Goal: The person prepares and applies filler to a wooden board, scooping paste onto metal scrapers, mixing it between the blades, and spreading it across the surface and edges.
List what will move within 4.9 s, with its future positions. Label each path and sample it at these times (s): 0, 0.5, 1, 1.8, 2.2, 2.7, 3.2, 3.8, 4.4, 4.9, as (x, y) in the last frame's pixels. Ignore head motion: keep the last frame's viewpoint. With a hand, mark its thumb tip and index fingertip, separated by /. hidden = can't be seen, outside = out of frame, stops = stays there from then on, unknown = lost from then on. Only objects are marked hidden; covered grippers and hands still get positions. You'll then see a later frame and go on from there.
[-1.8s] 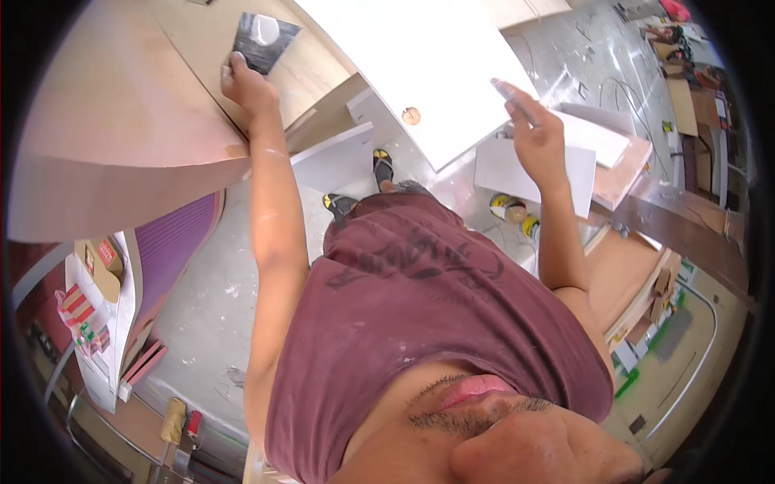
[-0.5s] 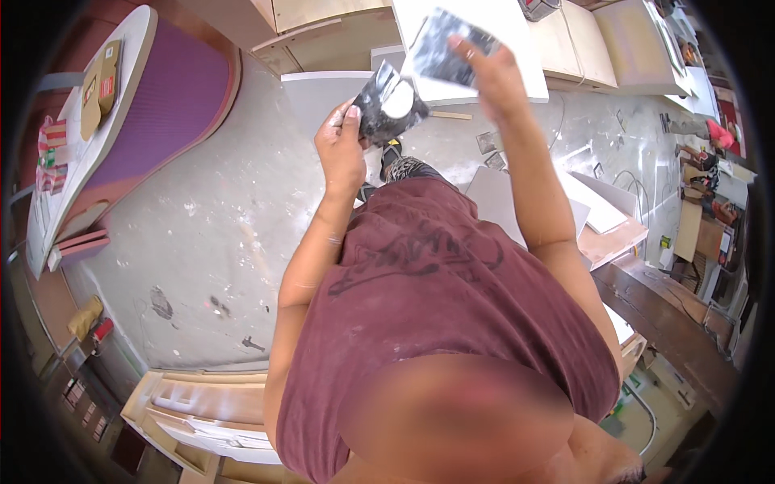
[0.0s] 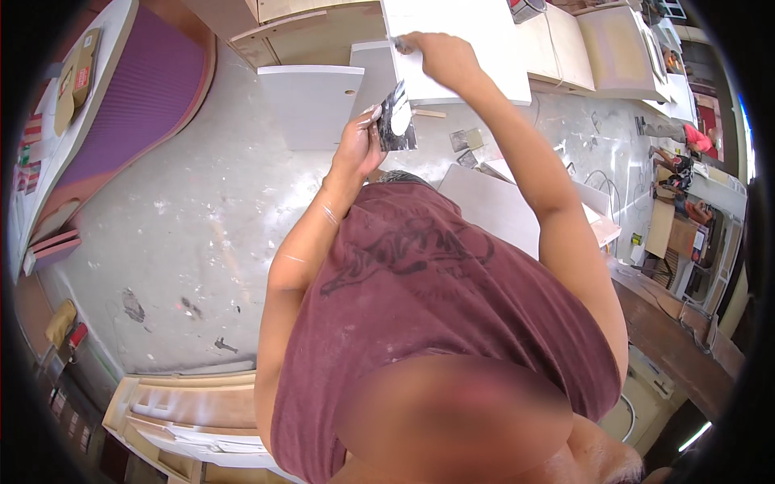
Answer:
metal scraper blade: (397, 120) (364, 98) (371, 94) (368, 94) (364, 95) (361, 94) (356, 93) (358, 97) (350, 100) (348, 127)
metal scraper blade: (402, 45) (406, 44) (410, 43) (384, 42) (426, 61) (417, 106) hidden hidden (506, 14) hidden
left hand: (373, 107)/(396, 100) (345, 97)/(364, 85) (357, 90)/(376, 80) (355, 91)/(368, 82) (352, 92)/(369, 83) (350, 92)/(367, 85) (348, 90)/(361, 90) (349, 92)/(364, 88) (338, 96)/(356, 88) (334, 122)/(348, 122)
right hand: (427, 52)/(401, 36) (397, 8)/(377, 4) (427, 51)/(407, 37) (413, 59)/(390, 39) (454, 78)/(421, 52) (455, 113)/(422, 98) (457, 109)/(435, 86) (432, 76)/(417, 52) (516, 24)/(504, 10) outside

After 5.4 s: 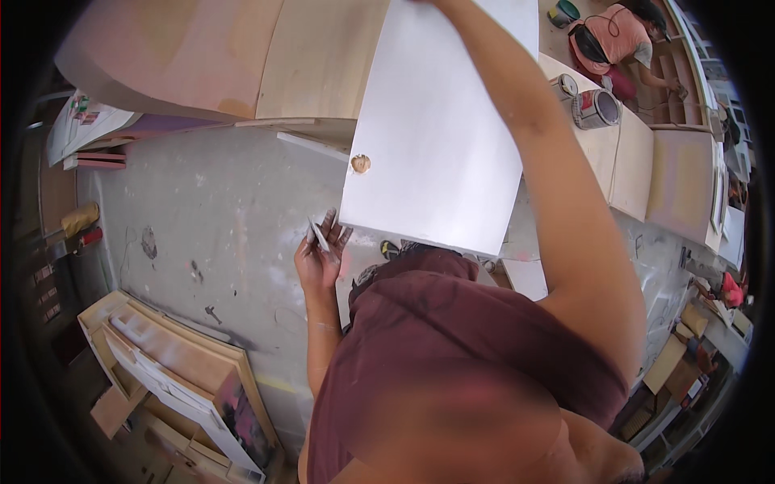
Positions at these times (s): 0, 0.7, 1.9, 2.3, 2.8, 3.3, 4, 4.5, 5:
metal scraper blade: (320, 236) (367, 216) (407, 253) (325, 260) (352, 287) (354, 278) (366, 264) (369, 291) (368, 286)
metal scraper blade: hidden (421, 212) (509, 191) (510, 64) outside outside (430, 25) hidden hidden
left hand: (309, 230)/(317, 233) (330, 228)/(332, 211) (368, 262)/(374, 240) (308, 266)/(311, 250) (337, 291)/(341, 282) (340, 281)/(344, 272) (347, 263)/(349, 257) (350, 291)/(355, 283) (350, 288)/(355, 279)
right hand: outside (424, 221)/(422, 182) (512, 200)/(515, 170) outside outside outside (444, 29)/(430, 25) outside outside

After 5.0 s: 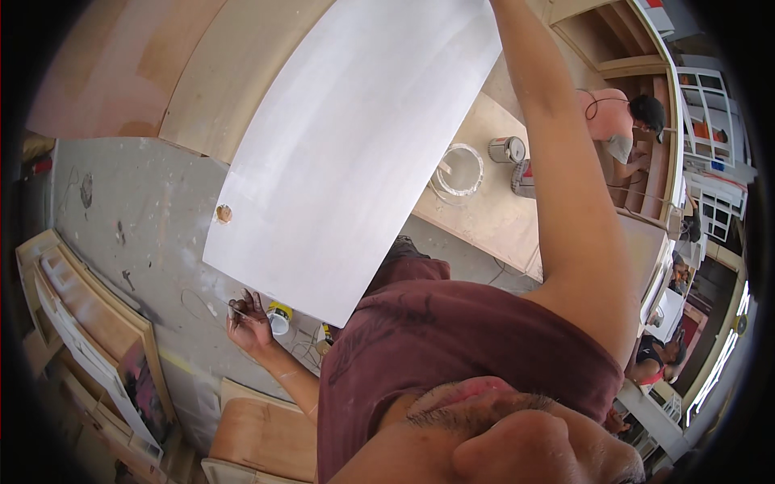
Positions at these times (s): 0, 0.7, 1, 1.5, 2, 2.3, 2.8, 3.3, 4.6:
metal scraper blade: hidden (358, 106) hidden hidden hidden (393, 102) (433, 66) (466, 41) hidden
left hand: (228, 309)/(232, 303) (224, 294)/(229, 288) (219, 298)/(223, 292) (222, 307)/(228, 302) (222, 309)/(228, 303) (220, 296)/(225, 290) (217, 307)/(222, 303) (220, 301)/(226, 295) (222, 322)/(227, 317)
right hand: outside (390, 117)/(357, 104) outside outside outside (425, 111)/(389, 95) (510, 1)/outside (481, 50)/(462, 35) (474, 8)/(467, 0)

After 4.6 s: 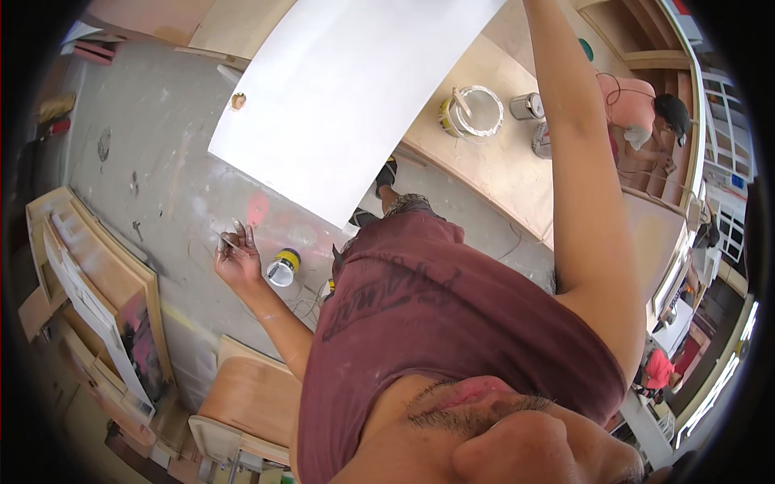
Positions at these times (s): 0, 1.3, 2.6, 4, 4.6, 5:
metal scraper blade: (231, 243) (287, 181) (226, 228) (298, 204) (265, 228) (265, 227)
metal scraper blade: hidden (342, 210) (417, 39) (345, 205) (333, 178) (326, 162)
left hand: (218, 241)/(224, 235) (252, 201)/(260, 191) (220, 248)/(220, 228) (280, 228)/(280, 205) (244, 251)/(251, 237) (245, 248)/(252, 240)
right hand: outside (339, 203)/(326, 182) (435, 45)/(418, 36) (338, 204)/(340, 180) (425, 30)/(430, 21) (347, 173)/(330, 156)

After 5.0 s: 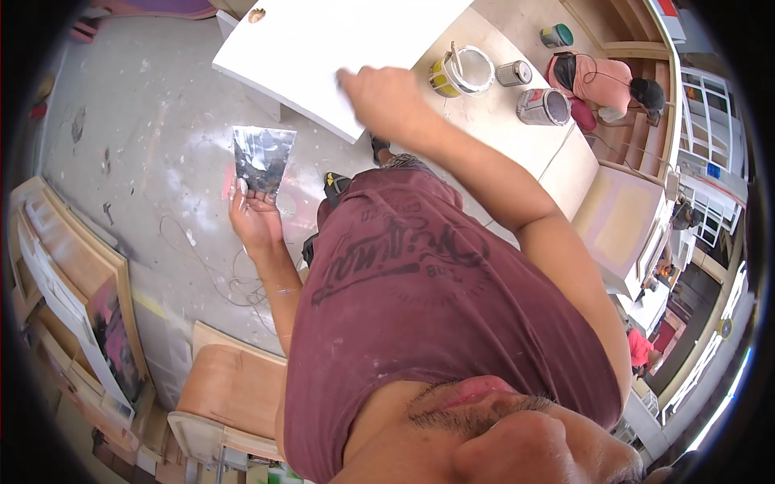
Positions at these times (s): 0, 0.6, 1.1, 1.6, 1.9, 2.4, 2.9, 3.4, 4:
metal scraper blade: (260, 159) (255, 170) (254, 168) (254, 183) (256, 178) (251, 181) (252, 173) stops
metal scraper blade: (343, 81) hidden hidden hidden outside outside outside hidden hidden
left hand: (236, 182)/(245, 173) (235, 198)/(239, 187) (235, 195)/(241, 182) (238, 209)/(244, 196) (240, 203)/(245, 191) (234, 206)/(240, 198) (233, 200)/(240, 192) (233, 201)/(240, 192) (238, 197)/(243, 190)
right hand: (365, 92)/(346, 78) outside (375, 107)/(358, 94) outside outside outside (436, 4)/(432, 3) outside (369, 127)/(346, 116)

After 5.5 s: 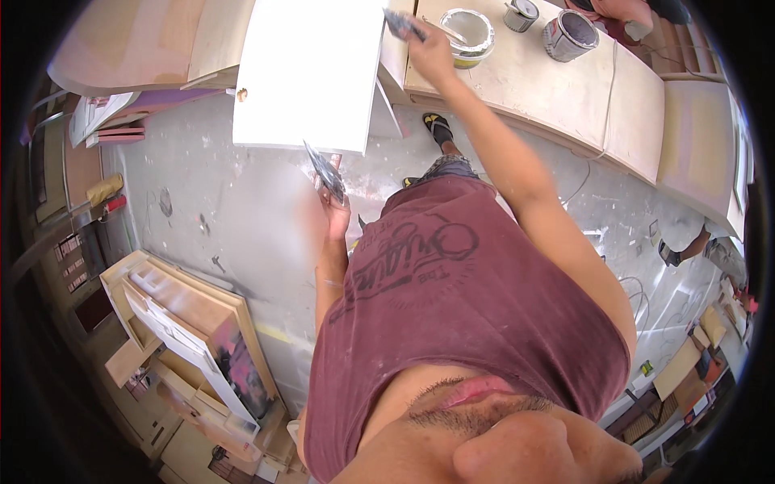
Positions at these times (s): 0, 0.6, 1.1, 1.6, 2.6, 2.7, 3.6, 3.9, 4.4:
metal scraper blade: (325, 172) (339, 138) (300, 153) (298, 148) (327, 191) stops
metal scraper blade: (402, 25) (382, 87) (372, 102) (363, 82) (296, 54) (292, 52) (298, 79) hidden hidden
left hand: (314, 179)/(323, 162) (312, 161)/(314, 148) (286, 177)/(283, 163) (282, 184)/(276, 168) (318, 219)/(318, 211) stops
right hand: (405, 32)/(403, 18) (387, 86)/(384, 62) (363, 106)/(359, 92) (350, 73)/(350, 68) (311, 2)/(317, 2) (302, 54)/(306, 50) (316, 76)/(304, 78) outside (286, 6)/(276, 13)

